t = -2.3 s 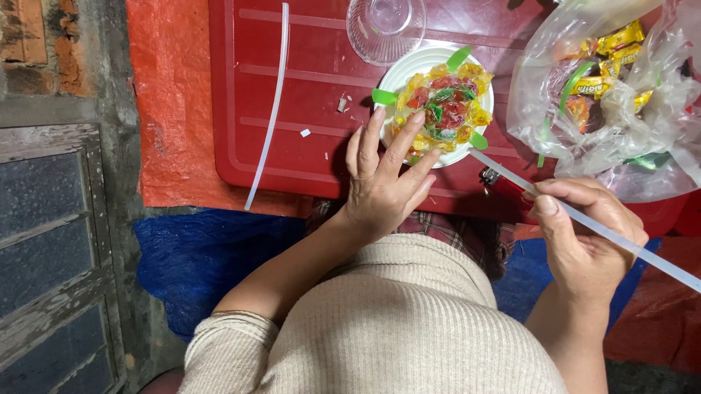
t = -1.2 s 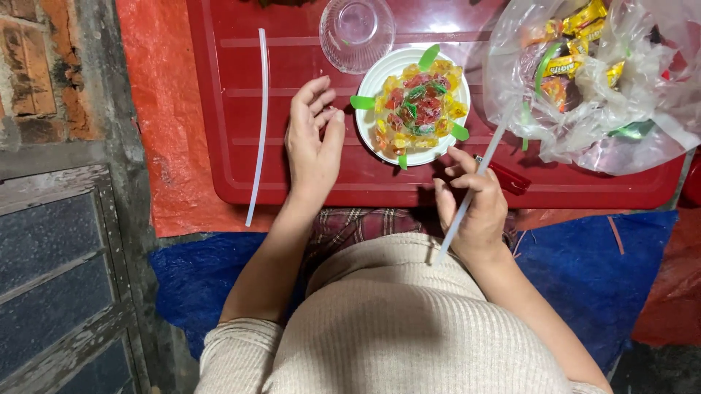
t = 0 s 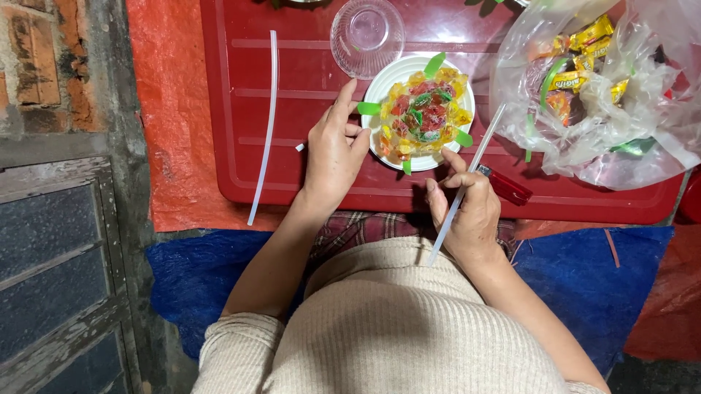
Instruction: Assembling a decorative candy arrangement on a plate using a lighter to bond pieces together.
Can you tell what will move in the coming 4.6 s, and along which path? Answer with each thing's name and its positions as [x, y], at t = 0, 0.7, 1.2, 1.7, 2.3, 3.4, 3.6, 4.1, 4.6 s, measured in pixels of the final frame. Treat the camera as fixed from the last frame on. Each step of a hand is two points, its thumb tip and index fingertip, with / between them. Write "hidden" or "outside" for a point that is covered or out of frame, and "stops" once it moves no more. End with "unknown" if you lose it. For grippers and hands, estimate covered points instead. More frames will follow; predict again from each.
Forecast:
shorter translucent glue stick: [463, 186] [476, 185] [488, 182] [521, 170] [522, 170] [524, 176] [538, 176] [613, 182] [544, 234]
left hand: [364, 134]/[350, 79] [362, 162]/[357, 131] [385, 158]/[379, 141] [390, 155]/[388, 145] [391, 153]/[390, 148] [388, 161]/[383, 154] [385, 163]/[380, 154] [370, 168]/[364, 150] [388, 187]/[390, 172]
right hand: [429, 178]/[450, 186] [440, 176]/[463, 183] [450, 173]/[472, 181] [480, 157]/[507, 168] [477, 157]/[503, 171] [479, 168]/[513, 180] [489, 168]/[526, 181] [680, 257]/[647, 185] [513, 214]/[521, 200]

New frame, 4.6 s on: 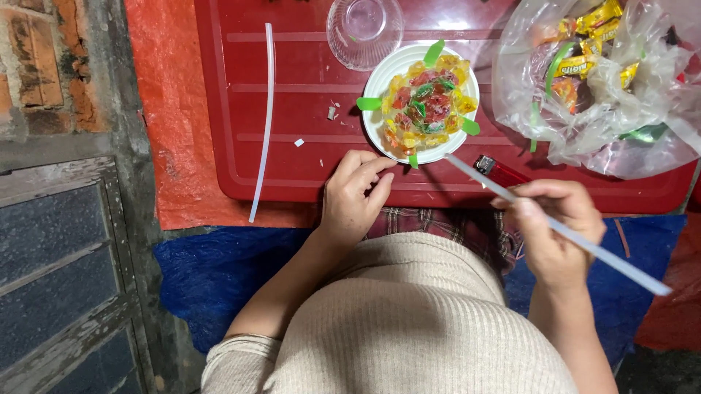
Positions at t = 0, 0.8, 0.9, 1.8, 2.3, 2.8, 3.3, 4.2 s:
shorter translucent glue stick: [553, 223] outside outside [695, 159] outside [686, 151] [682, 149] [556, 158]
orange wrapped candy: hidden hidden hidden hidden hidden outside [385, 121] [411, 194]
left hand: [388, 178]/[391, 162] [420, 190]/[422, 180] [426, 189]/[427, 178] [566, 19]/[558, 22] [566, 24]/[563, 24] [628, 23]/outside [379, 141]/[396, 96] [407, 218]/[415, 168]
right hand: [521, 203]/[529, 189] [685, 190]/[690, 161] [695, 163]/outside [629, 156]/[663, 148] [634, 152]/[674, 149] [631, 150]/[651, 149] [586, 210]/[643, 143] [554, 187]/[562, 150]

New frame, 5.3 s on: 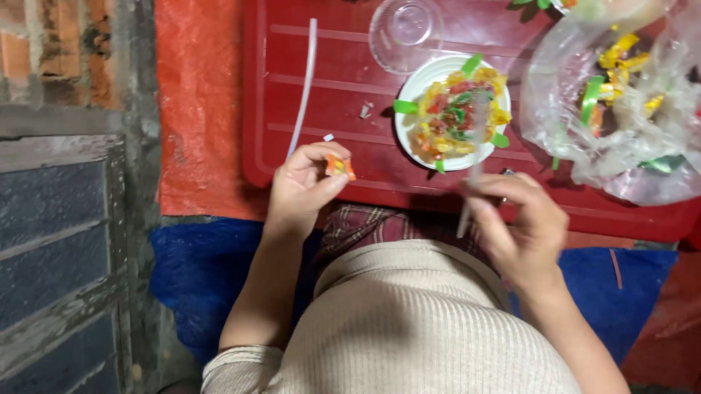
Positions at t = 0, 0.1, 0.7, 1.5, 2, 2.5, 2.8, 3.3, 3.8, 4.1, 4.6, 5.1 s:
shorter translucent glue stick: [478, 164] [419, 153] [343, 145] stops
orange wrapped candy: [340, 167] [316, 168] [317, 173] [411, 197] [422, 210] [431, 213] [432, 215] [434, 210] [433, 216] [427, 213] [407, 213] [372, 188]
left hand: [351, 178]/[343, 158] [326, 179]/[314, 159] [317, 180]/[312, 164] [403, 209]/[400, 189] [417, 205]/[419, 192] [429, 210]/[435, 202] [420, 214]/[427, 203] [426, 211]/[430, 206] [425, 219]/[433, 213] [421, 219]/[426, 207] [408, 213]/[412, 207] [365, 182]/[368, 180]
right hand: [466, 198]/[475, 187] [416, 189]/[415, 179] [337, 166]/[334, 152] [418, 207]/[418, 184] [443, 201]/[425, 201] [438, 206]/[438, 205] [442, 210]/[441, 209] [438, 207]/[440, 205] [439, 209]/[440, 213] [433, 213]/[435, 207] [422, 219]/[430, 209] [389, 203]/[387, 194]

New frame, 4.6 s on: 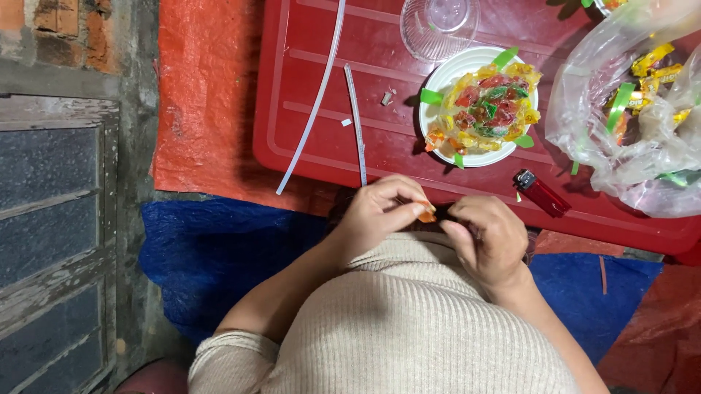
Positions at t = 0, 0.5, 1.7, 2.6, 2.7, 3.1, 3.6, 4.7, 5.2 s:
shorter translucent glue stick: [359, 134] [359, 134] [359, 134] [359, 134] [359, 134] [359, 134] [357, 132] [387, 184] [412, 196]
orange wrapped candy: [425, 212] [394, 182] [401, 184] [411, 182] [411, 181] [374, 175] [314, 173] [399, 202] [435, 210]
red lighter: [542, 194] [542, 194] [542, 194] [542, 194] [542, 194] hidden hidden [523, 188] [540, 195]
left hand: [426, 212]/[431, 206] [387, 175]/[390, 173] [396, 176]/[400, 174] [405, 177]/[409, 174] [404, 176]/[409, 173] [372, 169]/[373, 164] [310, 170]/[311, 166] [391, 199]/[394, 189] [425, 208]/[433, 202]
right hand: [444, 219]/[452, 210] [409, 200]/[408, 191] [408, 208]/[411, 189] [412, 210]/[415, 194] [412, 210]/[412, 196] [408, 206]/[407, 195] [352, 147]/[362, 132] [524, 187]/[537, 175] [543, 205]/[554, 180]

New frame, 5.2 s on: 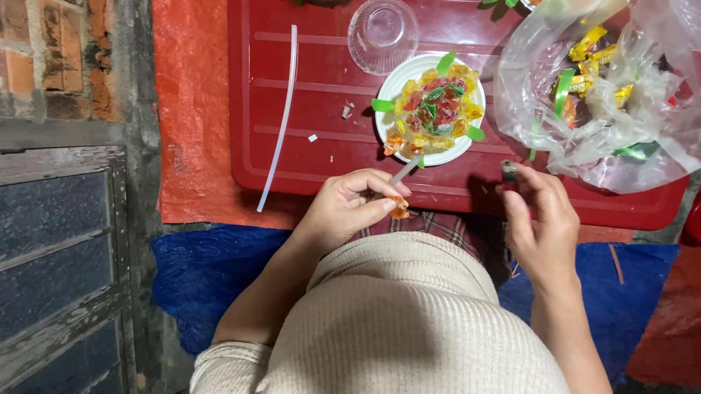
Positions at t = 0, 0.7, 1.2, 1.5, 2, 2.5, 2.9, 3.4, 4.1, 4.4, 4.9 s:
shorter translucent glue stick: [375, 197] [388, 197] [394, 204] [393, 204] [392, 206] [389, 206] [401, 201] [413, 179] [463, 210] [553, 203] [485, 213]
orange wrapped candy: [399, 208] [421, 217] [431, 226] [430, 227] [429, 228] [427, 229] [432, 224] [414, 190] [461, 237] [436, 179] [427, 172]
red lighter: [513, 186] [480, 198] [479, 207] [483, 205] [477, 212] [474, 213] [489, 189] [505, 176] [495, 179] [488, 181] [488, 181]
left hand: [390, 208]/[395, 201] [416, 216]/[422, 211] [423, 229]/[430, 225] [424, 229]/[429, 227] [423, 230]/[429, 229] [423, 230]/[428, 230] [424, 227]/[434, 223] [400, 179]/[409, 171] [447, 233]/[455, 218] [420, 182]/[431, 166] [417, 183]/[424, 162]
right hand: [510, 195]/[516, 169] [483, 195]/[460, 198] [480, 187]/[482, 225] [493, 182]/[491, 226] [483, 199]/[485, 228] [483, 201]/[485, 227] [504, 183]/[487, 187] [483, 172]/[510, 156] [499, 183]/[480, 177] [555, 213]/[552, 182] [449, 201]/[448, 186]

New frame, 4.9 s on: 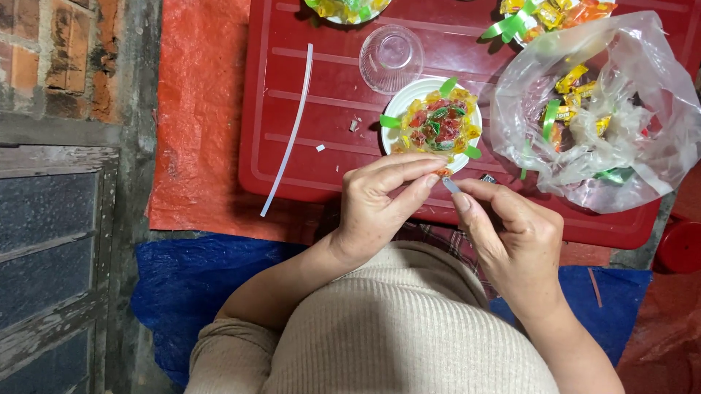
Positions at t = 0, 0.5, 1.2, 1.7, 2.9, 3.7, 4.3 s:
shorter translucent glue stick: [493, 213] [497, 214] [547, 225] [548, 226] [501, 212] [518, 218] [518, 221]
right hand: [461, 201]/[460, 187] [464, 192]/[467, 182] [469, 190]/[464, 171] [468, 195]/[460, 172] [462, 196]/[466, 179] [460, 183]/[466, 176] [458, 182]/[466, 181]

